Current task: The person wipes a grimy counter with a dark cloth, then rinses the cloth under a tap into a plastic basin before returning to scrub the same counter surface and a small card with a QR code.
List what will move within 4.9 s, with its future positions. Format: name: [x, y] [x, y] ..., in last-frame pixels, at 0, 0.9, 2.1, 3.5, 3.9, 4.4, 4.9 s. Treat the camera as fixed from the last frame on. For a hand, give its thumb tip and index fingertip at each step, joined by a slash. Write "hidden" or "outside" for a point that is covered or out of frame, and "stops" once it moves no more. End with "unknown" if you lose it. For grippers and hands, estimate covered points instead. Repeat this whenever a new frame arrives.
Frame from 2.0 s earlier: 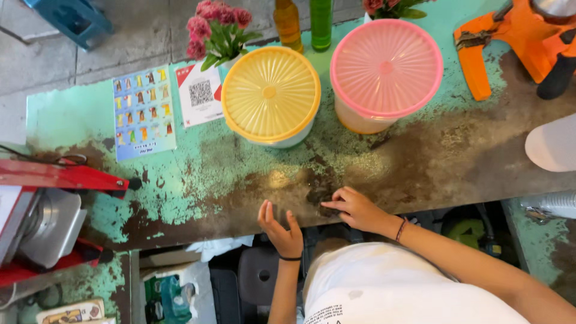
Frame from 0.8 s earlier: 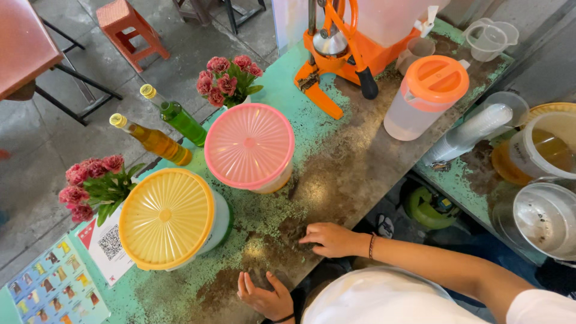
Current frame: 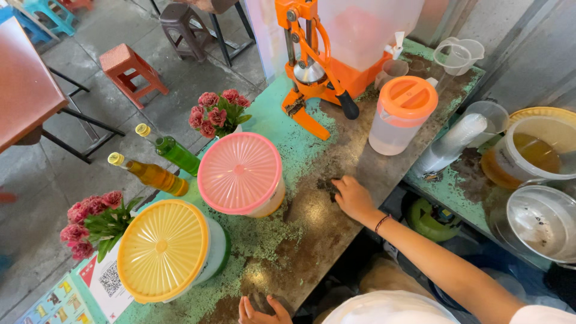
dark cloth: [329, 187] [312, 248] [304, 206] [303, 249] [381, 250] outside outside
left hand: [266, 297]/[244, 300] [264, 296]/[242, 298] [275, 294]/[253, 293] [326, 278]/[311, 246] [351, 243]/[359, 239] outside outside
right hand: [336, 198]/[331, 185] [328, 256]/[322, 250] [320, 227]/[306, 215] [364, 197]/[344, 202] [413, 158]/[391, 160] unknown

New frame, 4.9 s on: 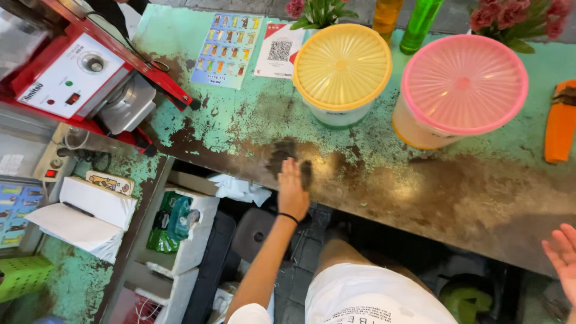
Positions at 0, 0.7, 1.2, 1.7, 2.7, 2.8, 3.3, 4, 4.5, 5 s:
dark cloth: [287, 159] [309, 191] [207, 144] [347, 189] [507, 205] [525, 169] [513, 250] [552, 152] [504, 267] [464, 237]
left hand: [302, 188]/[294, 161] [280, 190]/[289, 184] [218, 155]/[202, 145] [365, 221]/[364, 193] [542, 174]/[537, 192] [537, 167]/[529, 171] [494, 285]/[508, 269] [538, 196]/[551, 173] [497, 264]/[494, 260] [443, 202]/[444, 215]

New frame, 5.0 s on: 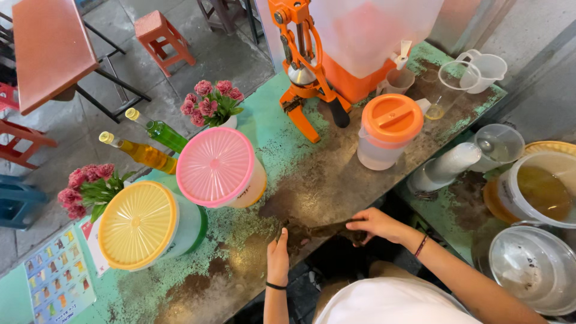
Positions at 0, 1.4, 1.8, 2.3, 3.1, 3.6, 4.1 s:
dark cloth: [320, 231] [311, 198] stops
left hand: [284, 229]/[297, 232] [319, 210]/[306, 191] [322, 209]/[306, 194] [321, 209]/[307, 194] [320, 210]/[308, 204] stops
right hand: [350, 226]/[348, 229] [354, 159]/[326, 157] outside outside outside outside outside

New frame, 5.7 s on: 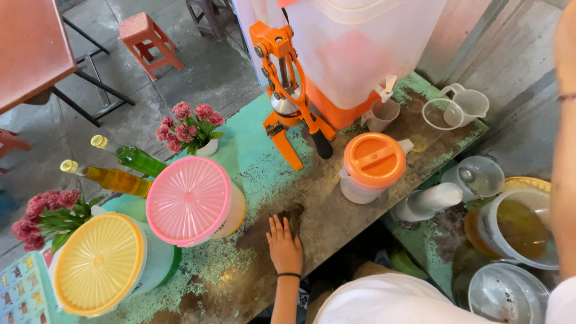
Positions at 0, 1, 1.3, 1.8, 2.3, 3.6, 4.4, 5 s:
dark cloth: [288, 219] [291, 190] [273, 179] [308, 223] [174, 320] outside outside outside
left hand: [297, 235]/[285, 217] [242, 305]/[224, 296] [218, 301]/[193, 302] outside outside outside outside outside

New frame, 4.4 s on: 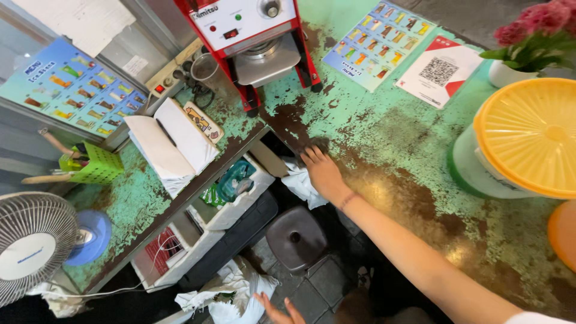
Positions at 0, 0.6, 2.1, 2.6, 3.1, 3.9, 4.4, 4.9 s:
dark cloth: [315, 148] [390, 193] [421, 162] [490, 302] [509, 277] [424, 228] [380, 175] [349, 183]
red and white QR code card: [438, 71] [438, 71] [438, 71] [438, 71] [438, 71] [420, 117] [380, 168] [381, 168]
left hand: [289, 293]/[267, 287] [321, 153]/[302, 155] [321, 150]/[299, 156] [317, 145]/[293, 154] unknown
right hand: [313, 169]/[304, 154] [393, 213]/[380, 192] [408, 178]/[408, 156] [483, 319]/[482, 290] [480, 284]/[492, 265] [412, 243]/[417, 225] [387, 195]/[393, 187] [359, 188]/[353, 175]

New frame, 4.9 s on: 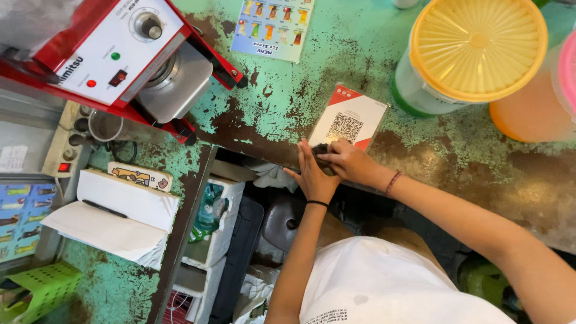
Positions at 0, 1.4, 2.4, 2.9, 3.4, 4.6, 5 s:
dark cloth: [324, 155] [365, 109] [358, 140] [476, 136] [363, 149] [326, 153] [343, 156]
red and white QR code card: [347, 127] [340, 148] [340, 150] [334, 154] [296, 164] [365, 166] [362, 166]
left hand: [349, 169]/[302, 140] [338, 176]/[311, 145] [339, 178]/[311, 148] [324, 181]/[294, 160] [270, 188]/[269, 180] [326, 180]/[323, 177] [323, 179]/[321, 179]
right hand: [334, 155]/[324, 146] [362, 126]/[361, 112] [364, 151]/[364, 140] [471, 148]/[477, 139] [369, 154]/[368, 145] [332, 165]/[326, 156] [353, 168]/[347, 155]

